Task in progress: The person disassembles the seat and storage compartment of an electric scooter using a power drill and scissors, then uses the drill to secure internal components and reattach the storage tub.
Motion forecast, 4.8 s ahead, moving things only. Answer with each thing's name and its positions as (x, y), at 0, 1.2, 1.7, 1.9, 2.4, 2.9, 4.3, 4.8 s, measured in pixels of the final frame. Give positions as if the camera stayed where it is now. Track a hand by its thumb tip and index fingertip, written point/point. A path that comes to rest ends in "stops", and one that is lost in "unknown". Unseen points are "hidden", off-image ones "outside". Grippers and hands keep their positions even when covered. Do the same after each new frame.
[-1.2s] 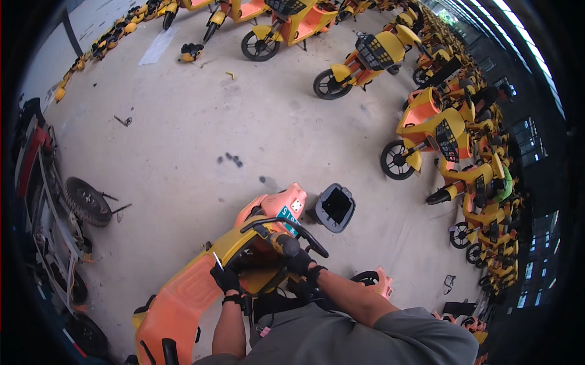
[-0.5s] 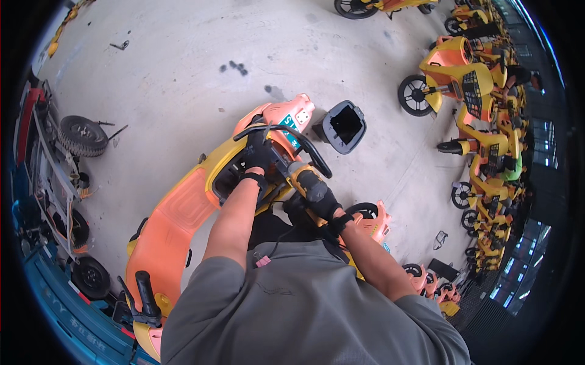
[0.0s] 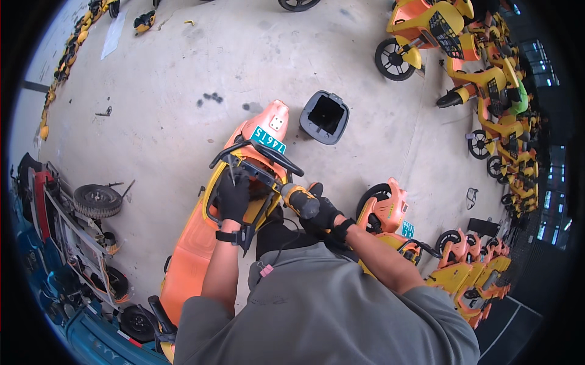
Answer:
yellow and black power drill: (301, 201) (278, 185) (290, 204) (285, 179) (265, 164) (263, 163) (289, 181) (324, 202)
thin metal screwdriver: (232, 176) hidden (213, 208) (229, 220) (238, 245) (232, 230) hidden (240, 184)
left hand: (247, 174)/(242, 172) (232, 254)/(228, 252) (217, 210)/(220, 207) (233, 224)/(236, 225) (245, 246)/(249, 245) (235, 229)/(239, 229) (246, 166)/(242, 161) (250, 186)/(246, 183)
right hand: (302, 209)/(300, 204) (287, 206)/(283, 199) (305, 218)/(290, 204) (290, 200)/(283, 189) (265, 183)/(268, 181) (264, 185)/(263, 180) (288, 198)/(281, 186) (322, 216)/(322, 207)

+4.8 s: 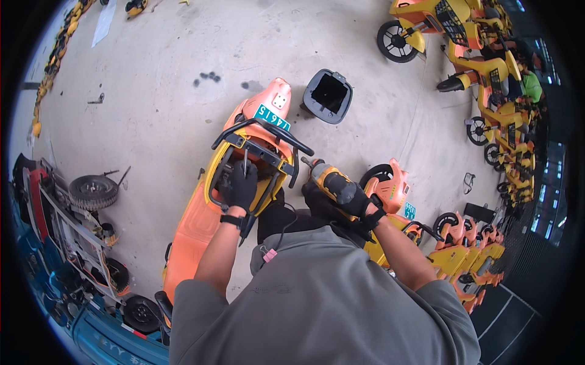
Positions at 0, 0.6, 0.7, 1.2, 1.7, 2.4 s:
yellow and black power drill: (333, 182) (382, 172) (384, 171) (384, 181) (388, 182) (409, 201)
thin metal screwdriver: (245, 164) (335, 124) (327, 142) (337, 141) (305, 116) (287, 134)
gray plastic storage tub: (327, 96) (327, 96) (327, 96) (327, 96) (327, 96) (318, 109)
left hand: (256, 167)/(251, 164) (343, 136)/(339, 134) (335, 151)/(333, 152) (343, 155)/(340, 155) (314, 137)/(313, 134) (293, 129)/(288, 133)
right hand: (330, 197)/(330, 187) (376, 187)/(375, 180) (379, 186)/(379, 183) (378, 193)/(380, 192) (380, 194)/(381, 197) (399, 210)/(400, 208)

